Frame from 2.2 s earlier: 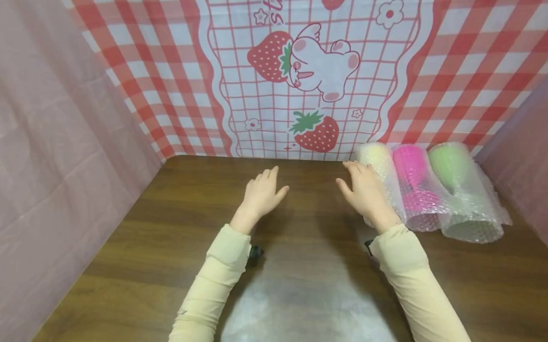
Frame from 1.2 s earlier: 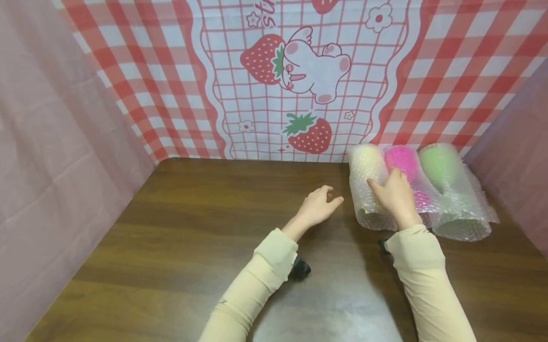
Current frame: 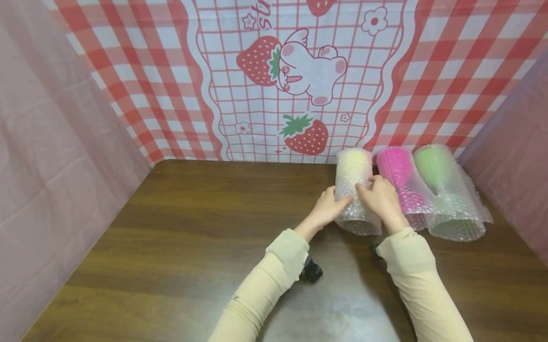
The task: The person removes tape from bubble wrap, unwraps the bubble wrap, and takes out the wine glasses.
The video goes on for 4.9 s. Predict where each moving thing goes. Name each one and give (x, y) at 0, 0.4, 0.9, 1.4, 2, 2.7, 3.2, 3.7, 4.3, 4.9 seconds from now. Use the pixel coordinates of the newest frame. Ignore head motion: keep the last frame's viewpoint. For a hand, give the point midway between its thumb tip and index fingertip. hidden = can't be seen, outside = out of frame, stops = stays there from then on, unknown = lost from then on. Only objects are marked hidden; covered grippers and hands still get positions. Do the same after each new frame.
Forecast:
yellow plastic wine glass: (355, 181) (352, 182) (348, 183) (338, 193) (326, 203) (318, 222) (314, 232) (308, 240) (306, 230) (303, 225)
clear bubble wrap sheet: (356, 192) (354, 192) (350, 193) (338, 202) (326, 211) (319, 231) (315, 243) (309, 252) (305, 241) (304, 235)
left hand: (348, 191) (344, 192) (340, 193) (329, 196) (315, 197) (310, 205) (305, 215) (299, 224) (296, 217) (293, 209)
right hand: (369, 181) (373, 181) (366, 186) (346, 195) (338, 203) (334, 215) (331, 221) (329, 225) (325, 212) (322, 207)

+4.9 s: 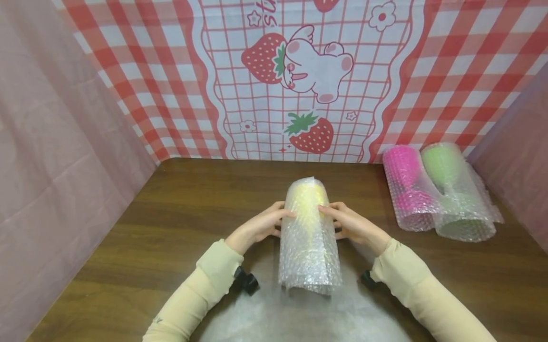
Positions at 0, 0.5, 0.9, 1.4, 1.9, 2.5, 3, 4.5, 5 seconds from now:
left hand: (298, 208) (298, 193) (313, 184) (318, 189) (315, 188) (317, 187) (317, 183) (309, 177) (306, 177)

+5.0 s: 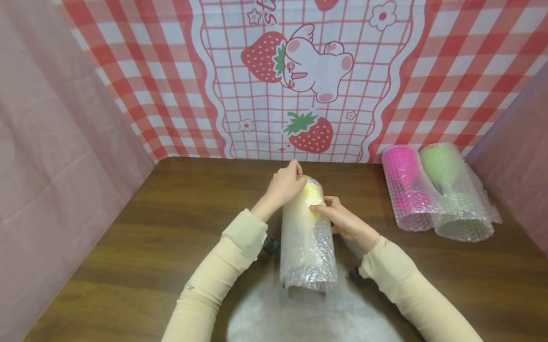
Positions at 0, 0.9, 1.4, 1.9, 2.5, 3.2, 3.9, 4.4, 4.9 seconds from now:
yellow plastic wine glass: (307, 222) (306, 223) (307, 223) (308, 223) (309, 223) (312, 223) (314, 223) (316, 223) (319, 223)
clear bubble wrap sheet: (307, 233) (307, 233) (307, 233) (306, 234) (304, 234) (301, 233) (295, 233) stops
left hand: (306, 176) (293, 172) (286, 174) (282, 175) (275, 177) (269, 180) (269, 186) (263, 186) (261, 190)
right hand: (322, 201) (323, 202) (325, 203) (325, 204) (326, 205) (330, 206) (332, 207) (334, 208) (337, 208)

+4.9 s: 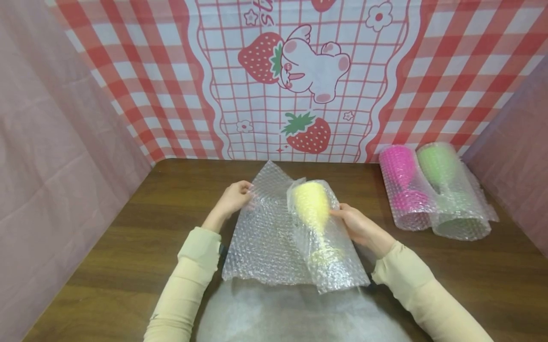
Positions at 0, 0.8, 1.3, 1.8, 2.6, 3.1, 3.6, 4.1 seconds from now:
left hand: (259, 191) (256, 189) (259, 184) (259, 185) (257, 185) (253, 186) (249, 187) (244, 186)
right hand: (335, 209) (340, 209) (343, 197) (319, 196) (335, 191) (346, 186) (348, 186) (351, 188)

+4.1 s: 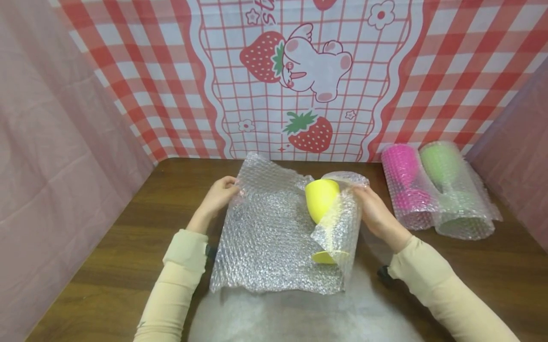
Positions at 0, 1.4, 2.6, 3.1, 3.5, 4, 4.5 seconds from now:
clear bubble wrap sheet: (289, 229) (290, 229) (289, 230) (290, 231) (297, 231) (300, 230) (301, 230)
left hand: (246, 186) (239, 191) (233, 195) (234, 197) (235, 197) (236, 190) (234, 185)

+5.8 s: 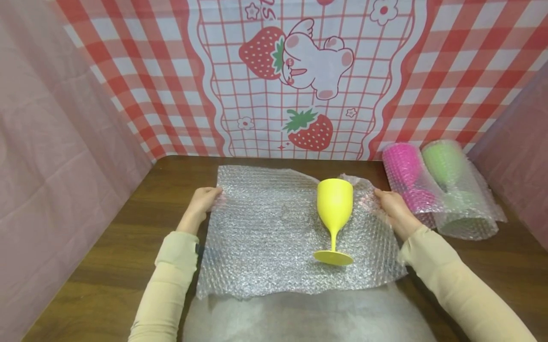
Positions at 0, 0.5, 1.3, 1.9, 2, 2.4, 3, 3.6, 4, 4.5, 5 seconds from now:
yellow plastic wine glass: (335, 221) (328, 226) (323, 228) (324, 229) (323, 231) stops
left hand: (227, 191) (227, 191) (232, 189) (231, 189) (231, 189) (232, 190) (222, 182) (226, 182) (233, 181) (266, 179) (312, 199)
right hand: (376, 191) (371, 199) (362, 188) (375, 190) (376, 190) (376, 193) (380, 191) (376, 200) (377, 195) (371, 195) (362, 203)

